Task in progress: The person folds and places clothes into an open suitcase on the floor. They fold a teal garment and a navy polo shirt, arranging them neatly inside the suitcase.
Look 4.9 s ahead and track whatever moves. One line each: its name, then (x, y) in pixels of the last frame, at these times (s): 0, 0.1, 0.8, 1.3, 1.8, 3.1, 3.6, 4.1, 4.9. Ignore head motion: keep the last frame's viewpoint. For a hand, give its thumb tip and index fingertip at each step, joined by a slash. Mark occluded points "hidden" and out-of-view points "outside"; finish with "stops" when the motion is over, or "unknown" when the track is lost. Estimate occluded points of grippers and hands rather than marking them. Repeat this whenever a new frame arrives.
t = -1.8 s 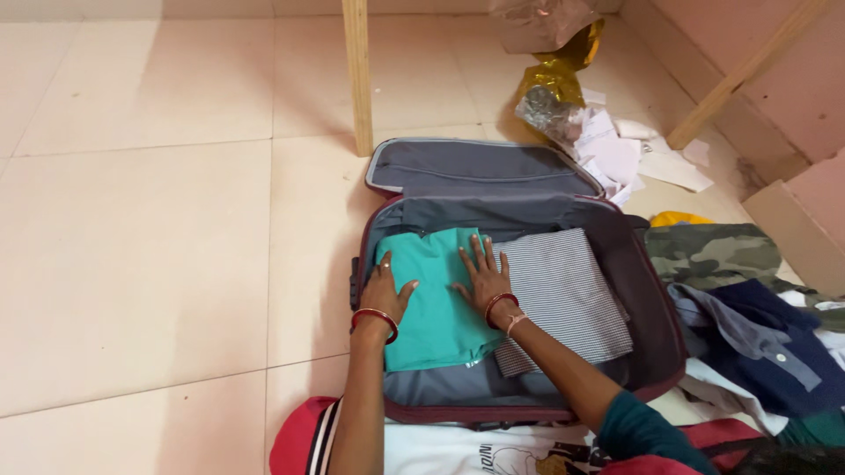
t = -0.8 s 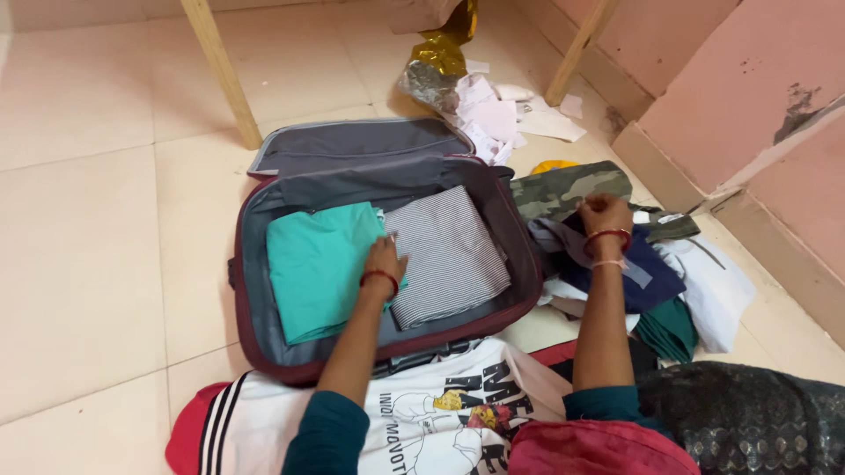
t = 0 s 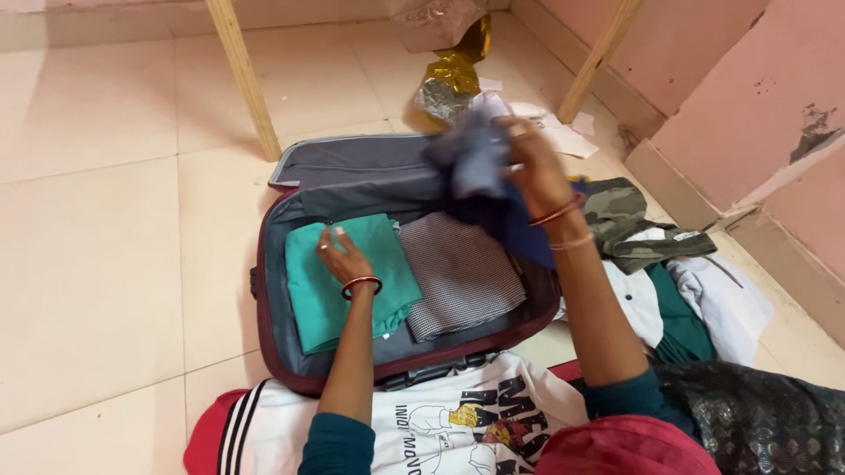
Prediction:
navy polo shirt with light blue collar: (495, 191) (449, 223) (454, 234) (452, 205) (450, 273) (480, 244) (447, 201) (378, 167) (411, 242)
left hand: (341, 228)/(327, 227) (322, 236)/(308, 237) (425, 272)/(401, 238) (389, 243)/(357, 213) (392, 266)/(372, 244) (348, 223)/(345, 213) (266, 139)/(264, 126) (127, 91)/(138, 87) (355, 242)/(346, 207)
right hand: (517, 135)/(502, 127) (483, 164)/(476, 150) (484, 238)/(483, 236) (496, 179)/(496, 169) (490, 215)/(488, 206) (598, 178)/(597, 167) (596, 105)/(588, 94) (625, 91)/(623, 89) (442, 203)/(442, 204)

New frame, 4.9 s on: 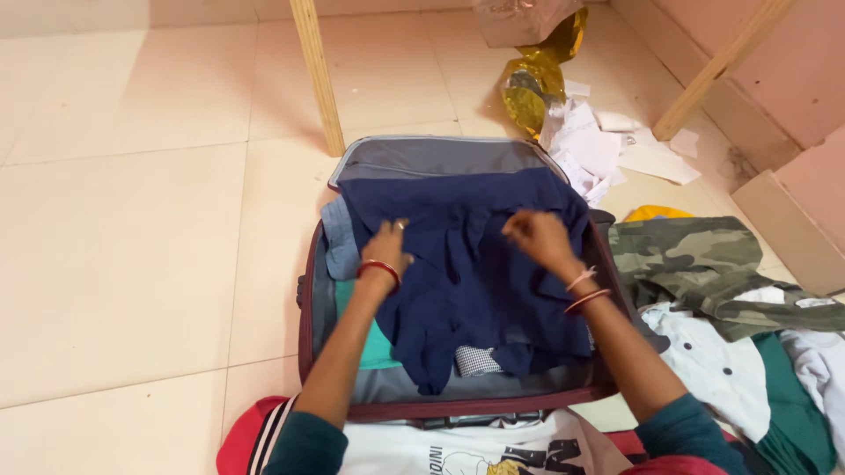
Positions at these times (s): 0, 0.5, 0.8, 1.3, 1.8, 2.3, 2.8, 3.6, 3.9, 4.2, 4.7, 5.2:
navy polo shirt with light blue collar: (469, 267) (464, 267) (469, 253) (464, 255) (463, 262) (467, 266) (469, 270) (465, 248) (463, 249) stops
left hand: (408, 260)/(403, 222) (405, 277)/(407, 237) (406, 258)/(402, 230) (389, 300)/(369, 293) (367, 263)/(364, 259) (395, 284)/(370, 263) (383, 283)/(392, 276) (396, 319)/(379, 296) (398, 296)/(387, 277) (385, 326)/(377, 301) (384, 336)/(372, 296) (410, 335)/(403, 289)
right hand: (507, 229)/(507, 229) (465, 230)/(469, 232) (513, 135)/(514, 123) (521, 345)/(510, 315) (549, 315)/(545, 309) (540, 304)/(544, 298) (484, 352)/(463, 331) (491, 282)/(494, 275) (482, 289)/(495, 279) (483, 306)/(493, 301) (498, 332)/(500, 308) (488, 312)/(492, 301)

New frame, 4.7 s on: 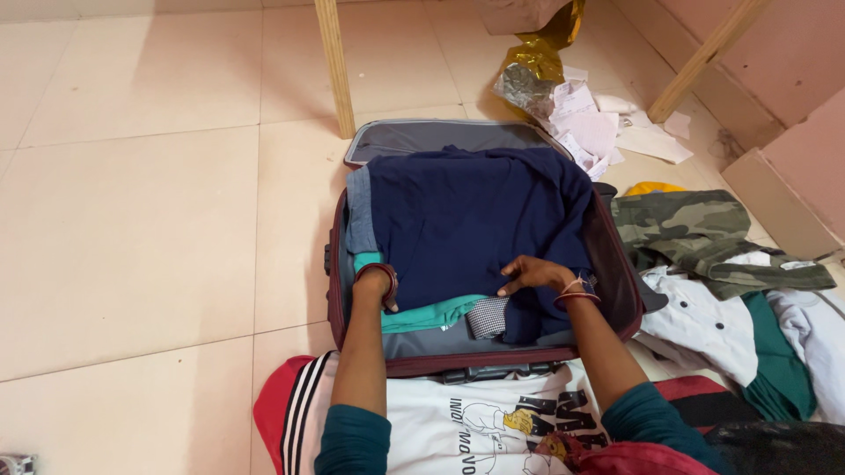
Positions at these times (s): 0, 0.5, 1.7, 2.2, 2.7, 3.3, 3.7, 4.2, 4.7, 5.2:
navy polo shirt with light blue collar: (473, 231) (471, 225) (479, 203) (497, 148) (515, 45) (490, 163) (500, 65) (487, 146) (532, 76) (468, 228)
left hand: (395, 303)/(383, 267) (421, 301)/(413, 258) (429, 230)/(420, 216) (386, 89)/(374, 77) outside (324, 145)/(321, 141) (290, 52)/(291, 33) (317, 130)/(319, 122) (308, 110)/(312, 98) (351, 315)/(359, 303)
right hand: (503, 296)/(504, 276) (494, 278)/(496, 268) (554, 268)/(562, 242) (642, 156)/(644, 159) (771, 14)/(763, 26) (647, 117)/(653, 118) outside (688, 58)/(679, 55) (793, 33)/(765, 34) (695, 261)/(683, 252)

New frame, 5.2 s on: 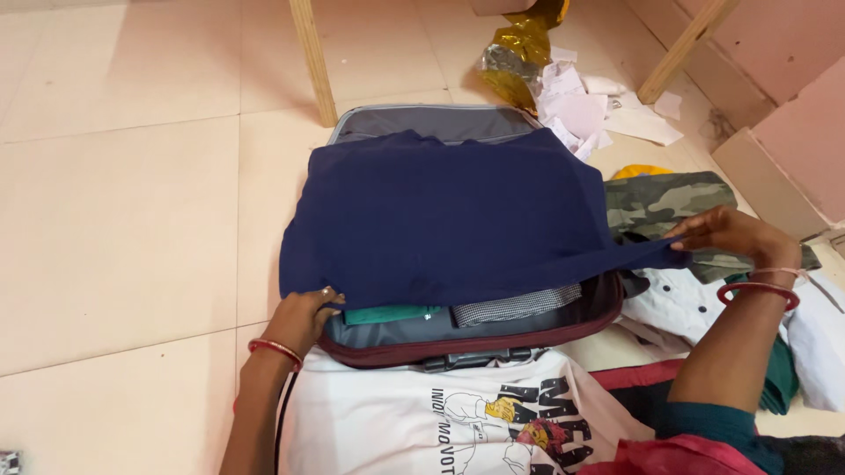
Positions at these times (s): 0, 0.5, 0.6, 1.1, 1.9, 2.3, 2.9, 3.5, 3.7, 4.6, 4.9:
navy polo shirt with light blue collar: (449, 218) (461, 198) (460, 198) (457, 198) (452, 196) (455, 204) (457, 202) (450, 202) (446, 207) (448, 250) (442, 242)
left hand: (330, 307)/(338, 295) (321, 197)/(325, 192) (320, 198)/(324, 194) (308, 211)/(313, 207) (332, 219)/(313, 193) (330, 241)/(296, 235) (341, 235)/(327, 212) (349, 239)/(347, 216) (337, 252)/(339, 233) (369, 313)/(352, 281) (362, 163)/(346, 136)
right hand: (679, 247)/(668, 238) (616, 178)/(623, 168) (606, 182)/(612, 173) (632, 190)/(631, 190) (544, 201)/(549, 190) (457, 269)/(454, 244) (481, 252)/(468, 234) (535, 222)/(530, 206) (612, 244)/(591, 224) (592, 242)/(594, 234) (493, 206)/(495, 199)

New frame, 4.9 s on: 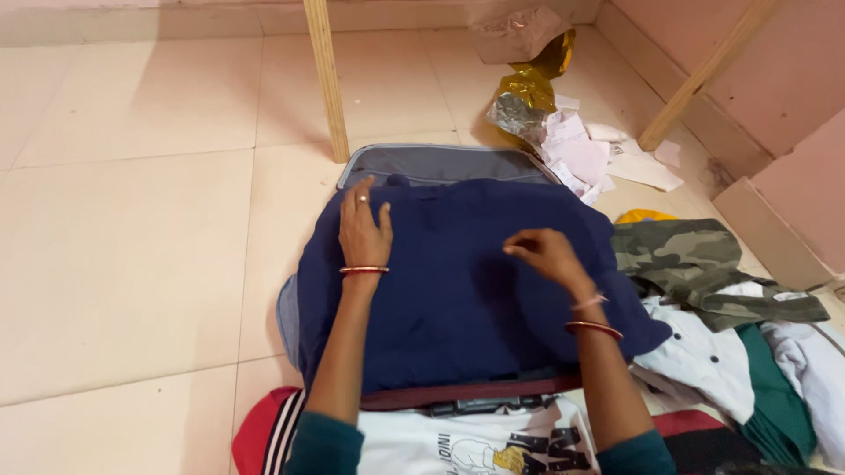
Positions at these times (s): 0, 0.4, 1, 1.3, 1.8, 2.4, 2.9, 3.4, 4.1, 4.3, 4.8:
navy polo shirt with light blue collar: (462, 284) (462, 284) (459, 293) (449, 283) (461, 301) (451, 304) (454, 299) (455, 302) (463, 289) stops
left hand: (383, 208)/(369, 182) (377, 217)/(375, 194) (392, 225)/(388, 198) (389, 224)/(388, 217) (361, 212)/(366, 219) (356, 218)/(349, 222) (363, 216)/(355, 204) (349, 209)/(342, 209) (336, 204)/(337, 198) stops
right hand: (509, 251)/(509, 245) (430, 184)/(439, 178) (399, 195)/(405, 190) (405, 167)/(404, 148) (440, 275)/(424, 267) (492, 213)/(478, 192) (518, 196)/(524, 188) (526, 219)/(532, 200) (583, 187)/(578, 185) (597, 187)/(599, 188) (614, 198)/(615, 193)

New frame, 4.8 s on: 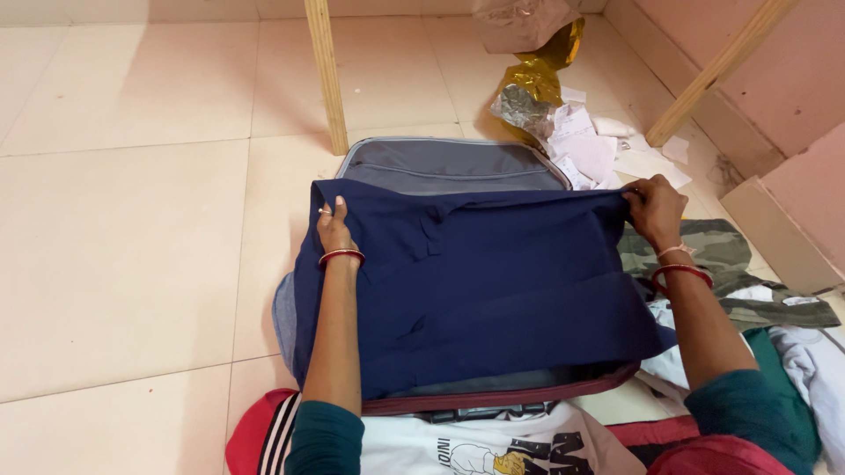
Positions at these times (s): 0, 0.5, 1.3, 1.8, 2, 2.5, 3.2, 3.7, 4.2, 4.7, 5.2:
navy polo shirt with light blue collar: (469, 288) (476, 309) (483, 331) (484, 337) (473, 343) (482, 343) (488, 338) (489, 341) (514, 328) (508, 319) (511, 320)
left hand: (340, 197)/(341, 190) (335, 245)/(333, 238) (358, 364)/(346, 352) (311, 327)/(300, 316) (300, 358)/(294, 347) (343, 336)/(341, 332) (335, 353)/(339, 337) (308, 332)/(260, 321) (334, 297)/(315, 297) (386, 290)/(374, 277) (332, 265)/(353, 251)
right hand: (628, 195)/(629, 189) (668, 237)/(666, 227) (672, 301)/(671, 287) (704, 300)/(699, 283) (690, 345)/(677, 327) (513, 325)/(514, 305) (412, 345)/(399, 331) (391, 403)/(384, 374) (353, 301)/(359, 300) (384, 263)/(373, 275) (389, 250)/(384, 252)

